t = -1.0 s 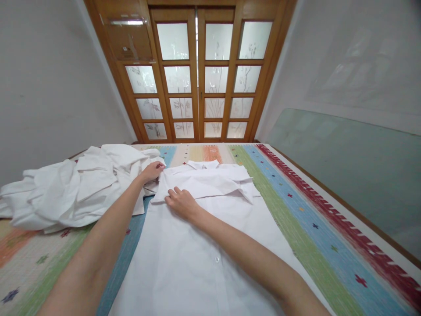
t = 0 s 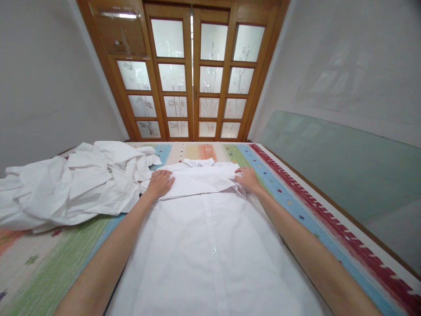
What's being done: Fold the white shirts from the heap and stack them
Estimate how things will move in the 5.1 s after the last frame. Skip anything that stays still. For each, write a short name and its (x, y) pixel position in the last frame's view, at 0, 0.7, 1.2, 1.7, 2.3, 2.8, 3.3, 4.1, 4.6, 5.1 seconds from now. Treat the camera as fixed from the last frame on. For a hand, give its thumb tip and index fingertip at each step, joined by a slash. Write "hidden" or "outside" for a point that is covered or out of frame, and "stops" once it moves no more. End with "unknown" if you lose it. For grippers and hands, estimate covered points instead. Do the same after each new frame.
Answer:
white button-up shirt: (210, 228) (209, 226) (209, 226) (209, 226) (208, 225) (209, 227) (211, 235) (211, 238) (212, 243) (213, 243)
left hand: (173, 179)/(172, 176) (173, 173)/(169, 174) (166, 169)/(164, 172) (165, 170)/(164, 171) (178, 183)/(176, 177) (168, 192)/(166, 182) (166, 247)/(168, 222) (162, 298)/(168, 256) outside (182, 314)/(203, 296)
right hand: (236, 177)/(234, 174) (240, 163)/(239, 162) (242, 168)/(239, 167) (240, 174)/(237, 171) (233, 174)/(232, 169) (228, 183)/(231, 175) (237, 222)/(233, 203) (263, 258)/(255, 229) outside outside/(224, 313)

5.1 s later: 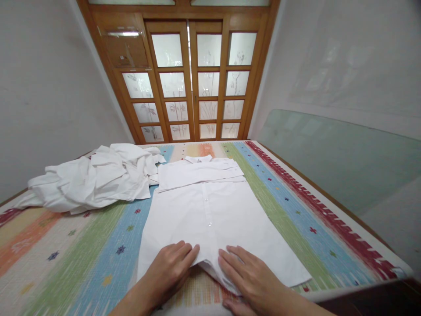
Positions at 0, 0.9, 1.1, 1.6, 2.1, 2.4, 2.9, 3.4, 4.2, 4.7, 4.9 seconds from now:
white button-up shirt: (209, 216) (203, 201) (209, 212) (212, 224) (208, 181) (207, 196) stops
left hand: (186, 260)/(201, 250) (139, 224)/(140, 226) (147, 240)/(144, 242) (149, 255)/(148, 254) (137, 160)/(138, 168) (160, 176)/(157, 178) (168, 174)/(164, 168) (173, 175)/(177, 173) (195, 179)/(193, 176) (194, 172)/(193, 173) (193, 168)/(194, 169)
right hand: (230, 297)/(218, 262) (281, 228)/(276, 231) (295, 236)/(291, 238) (321, 231)/(305, 233) (268, 150)/(265, 145) (240, 173)/(240, 172) (226, 176)/(225, 171) (219, 171)/(213, 164) (213, 170)/(213, 165) (212, 169)/(205, 162) (211, 166)/(204, 161)

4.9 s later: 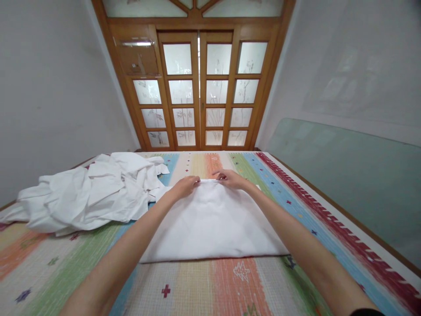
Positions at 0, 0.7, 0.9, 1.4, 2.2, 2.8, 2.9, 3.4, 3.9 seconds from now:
left hand: (199, 184)/(199, 185) (194, 183)/(187, 184) (186, 183)/(180, 187) (186, 181)/(181, 182) (202, 183)/(202, 182) (173, 189)/(174, 185) (172, 190)/(173, 185) (178, 195)/(182, 189) (197, 241)/(202, 220)
right hand: (220, 182)/(212, 176) (220, 181)/(220, 175) (227, 182)/(233, 184) (232, 180)/(238, 183) (206, 184)/(203, 180) (236, 186)/(234, 181) (239, 185)/(237, 181) (244, 187)/(243, 181) (236, 222)/(230, 206)

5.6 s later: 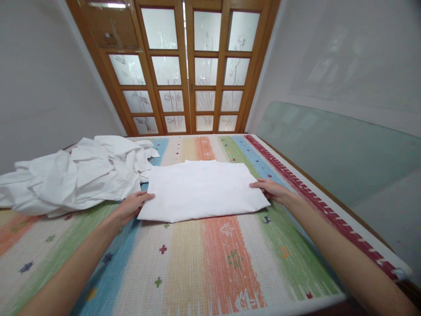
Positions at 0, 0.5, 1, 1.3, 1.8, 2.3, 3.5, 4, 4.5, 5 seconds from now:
white button-up shirt: (202, 190) (202, 190) (209, 199) stops
left hand: (158, 196)/(154, 194) (162, 192)/(161, 189) (164, 206)/(160, 209) (164, 203)/(164, 201) (163, 205)/(162, 203) (157, 217)/(159, 203) (158, 217)/(159, 205) stops
right hand: (248, 187)/(250, 185) (247, 187)/(243, 185) (259, 200)/(258, 198) (263, 199)/(270, 199) (266, 197)/(272, 199) (271, 205)/(263, 196) (270, 202)/(268, 200) (271, 204)/(270, 204) (274, 209)/(269, 203) (272, 201)/(268, 200)

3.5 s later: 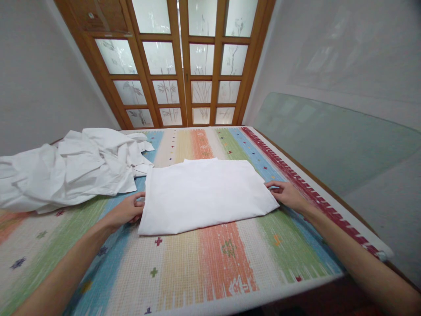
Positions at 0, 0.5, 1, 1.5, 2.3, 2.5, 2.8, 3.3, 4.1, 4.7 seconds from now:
left hand: (152, 210)/(154, 198) (153, 209)/(155, 200) (153, 209)/(155, 200) (154, 209)/(155, 200) (157, 201)/(151, 204) (158, 197)/(155, 195) (164, 190)/(163, 190) (163, 182)/(164, 178) (164, 175)/(161, 173) (161, 168)/(155, 162)
right hand: (264, 193)/(262, 191) (265, 195)/(265, 195) (268, 199)/(263, 194) (267, 192)/(263, 191) (261, 189)/(266, 185) (260, 188)/(264, 181) (252, 176)/(255, 176) (242, 169)/(238, 168) (240, 165)/(239, 159) (240, 164)/(245, 151)

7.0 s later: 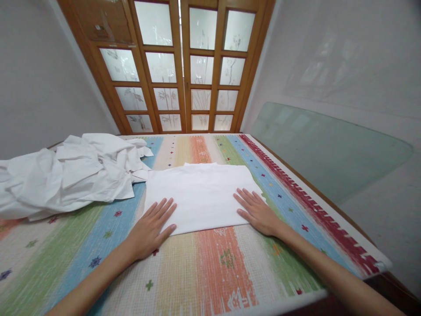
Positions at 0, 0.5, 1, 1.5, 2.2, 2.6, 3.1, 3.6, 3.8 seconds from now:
left hand: (173, 228)/(178, 206) (154, 230)/(156, 205) (204, 217)/(201, 196) unknown
right hand: (239, 212)/(232, 195) (242, 210)/(236, 193) (204, 195)/(200, 183) (189, 180)/(187, 171) (204, 167)/(205, 161) (210, 165)/(210, 164) (211, 165)/(212, 165) (217, 164)/(214, 162) (217, 165)/(214, 161)

